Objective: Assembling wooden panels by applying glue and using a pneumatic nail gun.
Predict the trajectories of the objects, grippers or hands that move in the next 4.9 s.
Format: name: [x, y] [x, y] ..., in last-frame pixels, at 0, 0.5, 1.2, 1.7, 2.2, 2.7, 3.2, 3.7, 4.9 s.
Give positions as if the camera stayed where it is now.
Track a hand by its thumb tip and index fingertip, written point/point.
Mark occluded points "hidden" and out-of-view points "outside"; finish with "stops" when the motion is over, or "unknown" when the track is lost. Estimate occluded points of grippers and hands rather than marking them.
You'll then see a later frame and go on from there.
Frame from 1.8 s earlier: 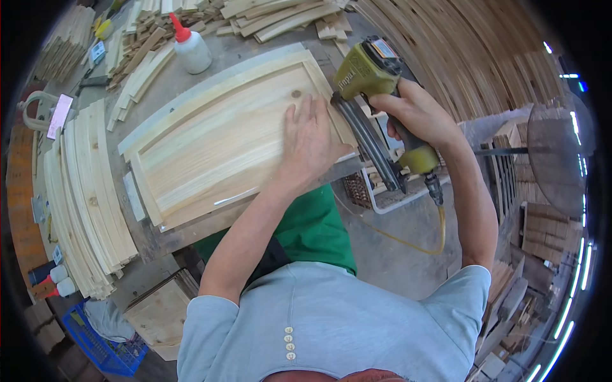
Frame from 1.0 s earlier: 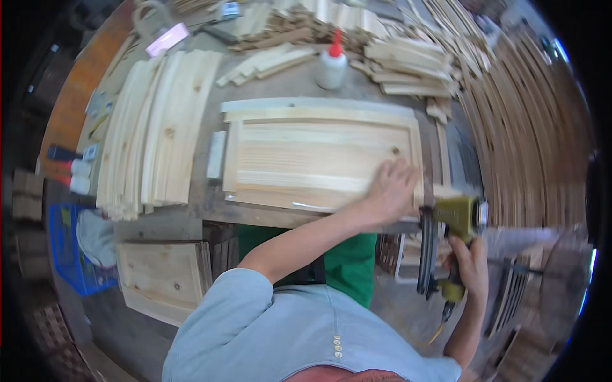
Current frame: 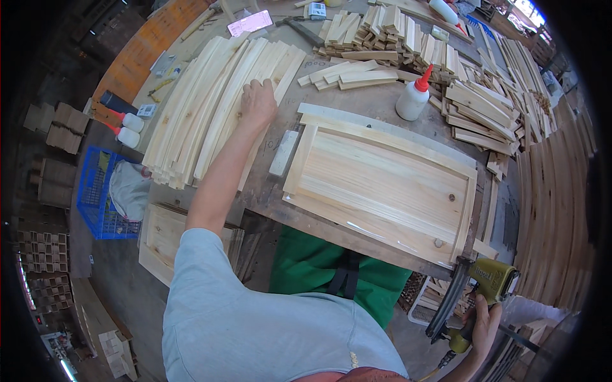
green pneumatic nail gun: [477, 300] [481, 293] [487, 274] [489, 274] [488, 274] [487, 276] [490, 294] [473, 301] [492, 264]
long wooden strip: [267, 107] [272, 99] [373, 223] [381, 245] [391, 243] [369, 235] [381, 242] [381, 244] [384, 238]
left hand: [268, 97]/[267, 90] [269, 95]/[273, 94] [344, 224]/[359, 209] [359, 244]/[378, 234] [371, 245]/[390, 236] [374, 246]/[388, 235] [432, 268]/[454, 251] [430, 267]/[450, 254] [351, 239]/[364, 209]
right hand: [483, 294]/[481, 295] [486, 290]/[485, 293] [492, 270]/[488, 275] [492, 268]/[488, 271] [492, 272]/[488, 276] [495, 270]/[492, 272] [491, 294]/[488, 298] [471, 303]/[469, 308] [507, 256]/[500, 262]

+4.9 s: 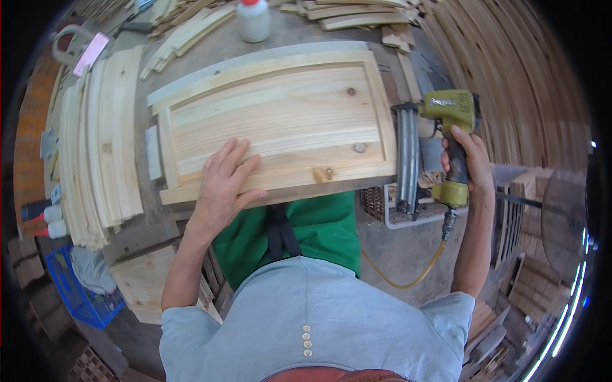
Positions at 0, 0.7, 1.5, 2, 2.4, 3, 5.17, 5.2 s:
green pneumatic nail gun: [442, 143] [437, 140] [420, 125] [136, 120] [131, 121] [138, 195] [382, 197] [382, 196]
long wooden strip: [282, 179] [281, 180] [279, 177] [276, 166] [275, 172] stops
left hand: [261, 194]/[254, 157] [263, 196]/[246, 150] [187, 203]/[178, 169] [190, 203]/[179, 169] [191, 203]/[179, 167] [192, 196]/[161, 152] [184, 204]/[162, 154] [184, 204]/[162, 154]
right hand: [456, 128]/[451, 137] [453, 122]/[447, 137] [433, 107]/[433, 118] [162, 101]/[184, 94] [151, 103]/[170, 97] [171, 183]/[186, 167] [390, 202]/[395, 200] [392, 202]/[397, 200]

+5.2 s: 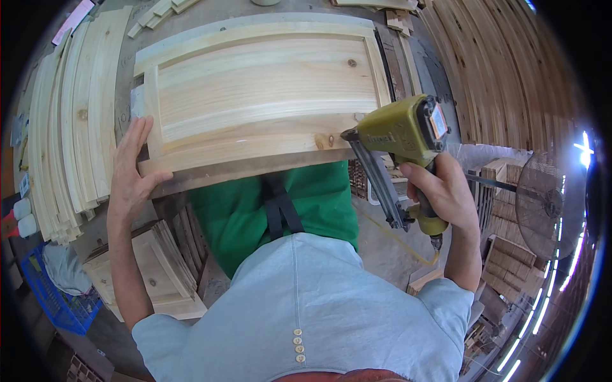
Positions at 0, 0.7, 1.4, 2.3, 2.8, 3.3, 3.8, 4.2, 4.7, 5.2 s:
green pneumatic nail gun: [404, 160] [424, 71] [431, 85] stops
framed wooden panel: [263, 95] [263, 95] [274, 78] [118, 275] [133, 278] [139, 274] [121, 289] stops
long wooden strip: [268, 148] [268, 148] [277, 123] [150, 297] [162, 294] [157, 300] hidden hidden hidden hidden
left hand: [172, 176]/[148, 118] [171, 177]/[161, 139] [283, 173]/[279, 152] [139, 327]/[135, 318] [148, 305]/[149, 302] [160, 288]/[154, 296] [182, 179]/[173, 158] [527, 25]/[514, 10] unknown
right hand: [408, 167]/[409, 167] [420, 81]/[435, 74] [384, 71]/[389, 53] [176, 206]/[157, 194] [152, 230]/[144, 224] [163, 228]/[161, 228] [312, 124]/[305, 106] unknown

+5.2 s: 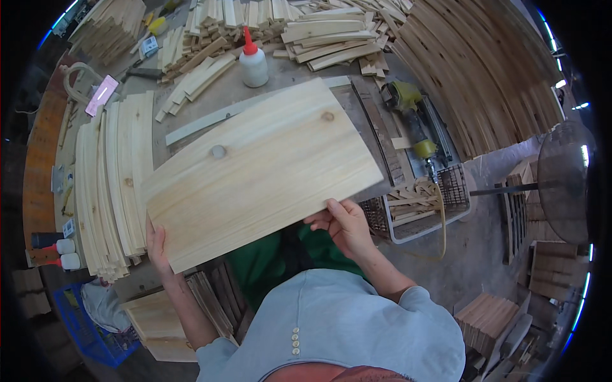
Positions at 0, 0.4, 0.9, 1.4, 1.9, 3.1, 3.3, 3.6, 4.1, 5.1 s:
plain wooden panel with knots: [263, 172] [281, 162] [283, 158] [277, 159] [277, 156] [281, 161] stops
white glue bottle with red nozzle: [252, 65] [252, 65] [252, 65] [252, 65] [252, 65] [284, 139] [282, 142] [294, 131] [242, 81] [205, 93]
left hand: [156, 226]/[152, 207] [191, 190]/[186, 174] [211, 224]/[195, 201] [209, 231]/[193, 207] [210, 228]/[199, 208] [292, 151]/[267, 121] [280, 148]/[262, 130] [295, 160]/[273, 133] [208, 228]/[198, 209] [209, 228]/[198, 212]
right hand: [331, 200]/[315, 200] [350, 187]/[338, 198] [344, 191]/[328, 209] [347, 186]/[360, 155] [349, 195]/[356, 162] [318, 129]/[297, 123] [314, 135]/[301, 123] [314, 132]/[301, 120] [232, 85]/[233, 71] [184, 102]/[200, 83]

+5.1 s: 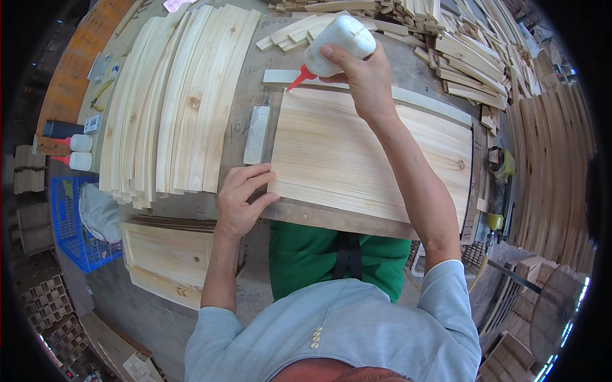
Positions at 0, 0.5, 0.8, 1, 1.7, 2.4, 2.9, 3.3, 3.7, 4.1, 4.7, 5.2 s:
white glue bottle with red nozzle: [337, 48] [403, 68] [407, 71] [425, 78] [505, 132] [512, 194] [515, 212] [402, 81] [336, 52] [323, 130] [333, 165] [415, 209]
right hand: [325, 47]/[343, 36] [398, 65]/[410, 53] [401, 77]/[415, 53] [413, 88]/[429, 59] [499, 133]/[512, 120] [507, 196]/[519, 182] [520, 217]/[522, 202] [403, 89]/[408, 66] [322, 54]/[344, 39] [311, 141]/[331, 104] [314, 188]/[340, 139] [395, 231]/[426, 176]

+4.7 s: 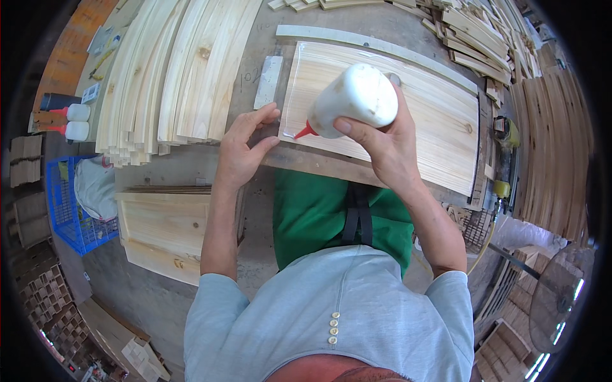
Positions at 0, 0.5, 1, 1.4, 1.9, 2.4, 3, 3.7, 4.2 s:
white glue bottle with red nozzle: [352, 102] [432, 154] [496, 196] [508, 190] [487, 157] [455, 125] [420, 99] [426, 27] [426, 27]
left hand: [276, 141]/[274, 104] [271, 140]/[271, 106] [261, 138]/[259, 107] [257, 138]/[254, 106] [260, 139]/[258, 106] [265, 140]/[263, 109] [431, 124]/[412, 71] [375, 29]/[376, 9] [332, 2]/outside
right hand: [334, 122]/[358, 80] [413, 177]/[440, 124] [482, 207]/[509, 180] [498, 197]/[518, 174] [471, 171]/[491, 134] [443, 144]/[459, 99] [440, 129]/[412, 112] [441, 201]/[435, 188] [433, 193]/[426, 184]

